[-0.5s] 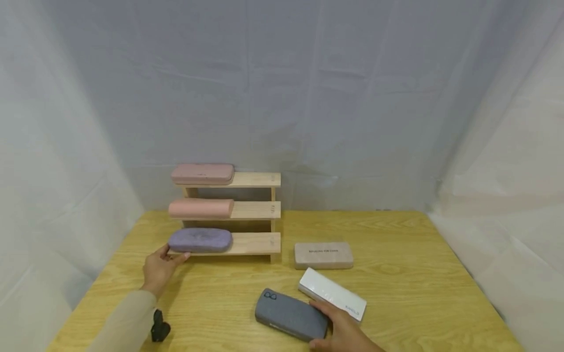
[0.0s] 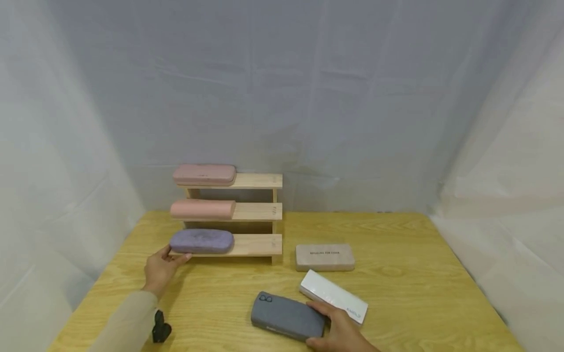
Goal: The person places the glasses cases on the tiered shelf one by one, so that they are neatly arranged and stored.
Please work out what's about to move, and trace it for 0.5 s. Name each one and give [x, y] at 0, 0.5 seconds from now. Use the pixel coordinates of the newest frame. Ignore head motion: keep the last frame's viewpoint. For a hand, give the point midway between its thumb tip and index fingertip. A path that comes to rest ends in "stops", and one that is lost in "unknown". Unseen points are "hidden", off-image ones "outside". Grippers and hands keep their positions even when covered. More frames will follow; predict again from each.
dark gray glasses case: [287, 316] [280, 284]
right hand: [297, 314] [291, 284]

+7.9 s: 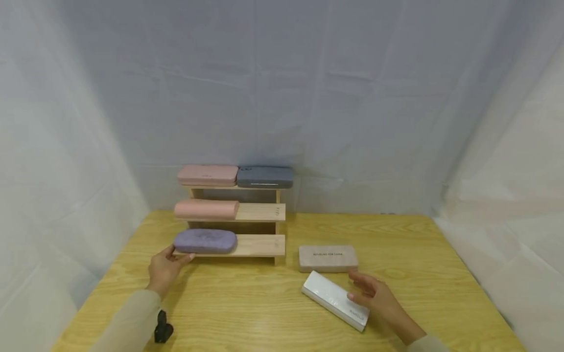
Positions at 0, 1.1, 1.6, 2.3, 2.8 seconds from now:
white glasses case: [336, 300] [336, 298] [336, 295] [330, 289] [316, 269]
right hand: [339, 279] [341, 303] [344, 299] [341, 287] [327, 269]

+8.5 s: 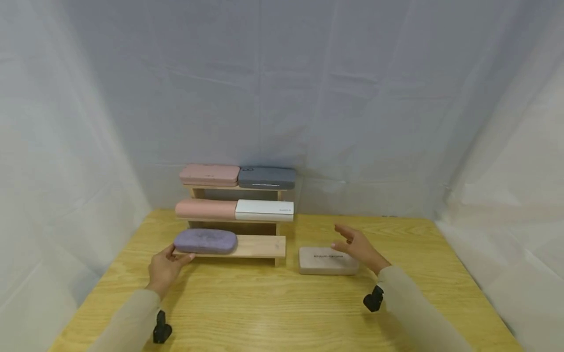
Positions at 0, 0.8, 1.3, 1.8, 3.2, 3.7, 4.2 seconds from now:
beige glasses case: [329, 260] [329, 260] [328, 260] [328, 260] [317, 252] [298, 248] [277, 243]
right hand: [324, 232] [337, 254] [338, 254] [338, 255] [327, 248] [310, 243] [290, 240]

